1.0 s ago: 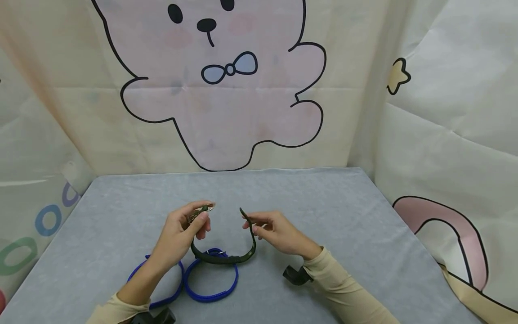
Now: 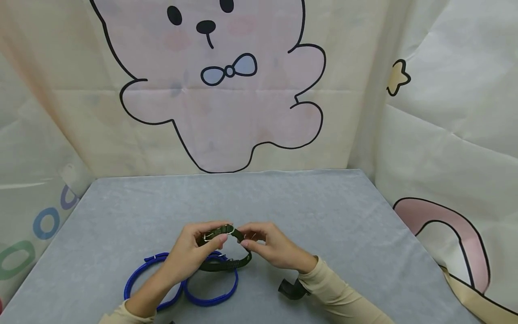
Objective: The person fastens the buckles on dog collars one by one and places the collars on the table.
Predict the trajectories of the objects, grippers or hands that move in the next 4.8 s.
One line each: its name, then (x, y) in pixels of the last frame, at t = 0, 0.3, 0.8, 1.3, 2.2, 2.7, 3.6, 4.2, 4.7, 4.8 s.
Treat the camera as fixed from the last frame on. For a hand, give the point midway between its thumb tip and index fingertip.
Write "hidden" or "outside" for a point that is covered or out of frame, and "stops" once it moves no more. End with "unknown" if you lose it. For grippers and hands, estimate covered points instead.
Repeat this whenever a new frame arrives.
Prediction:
left hand: (232, 232) (230, 231) (236, 240) (242, 246) (238, 248) (234, 234) (230, 233) stops
right hand: (239, 241) (236, 239) (235, 235) (233, 237) (239, 237) (253, 221) (243, 238) (242, 240) (239, 237) (239, 236)

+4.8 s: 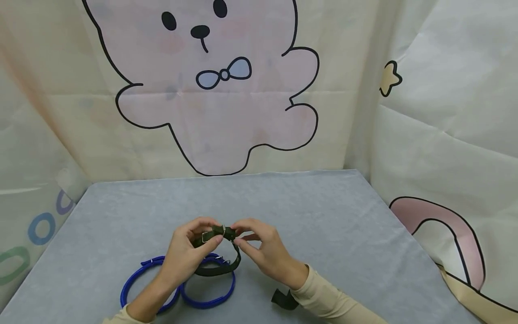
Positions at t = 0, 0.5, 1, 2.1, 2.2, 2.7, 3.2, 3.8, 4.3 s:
left hand: (225, 233) (232, 241) (232, 242) (233, 243) (233, 242) (233, 247) stops
right hand: (234, 237) (232, 243) (230, 243) (230, 240) (230, 239) (230, 240) (242, 226) (229, 240) (233, 237)

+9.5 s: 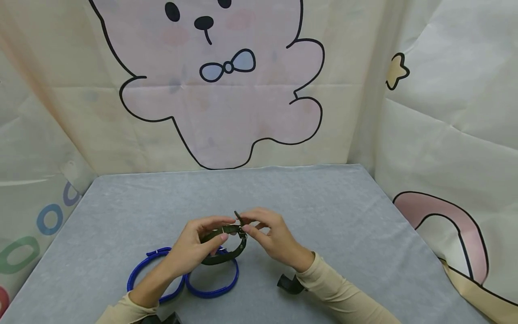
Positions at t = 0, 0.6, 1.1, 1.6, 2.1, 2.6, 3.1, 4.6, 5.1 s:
dark green dog collar: (223, 244) (223, 245) (221, 246) (220, 245) (221, 246) (220, 242) (223, 228) (239, 226) (241, 229)
left hand: (234, 229) (232, 228) (231, 229) (230, 229) (233, 231) (229, 222) (220, 215) (223, 217) (227, 220)
right hand: (242, 224) (244, 223) (240, 229) (241, 230) (239, 232) (237, 231) (248, 213) (259, 209) (261, 216)

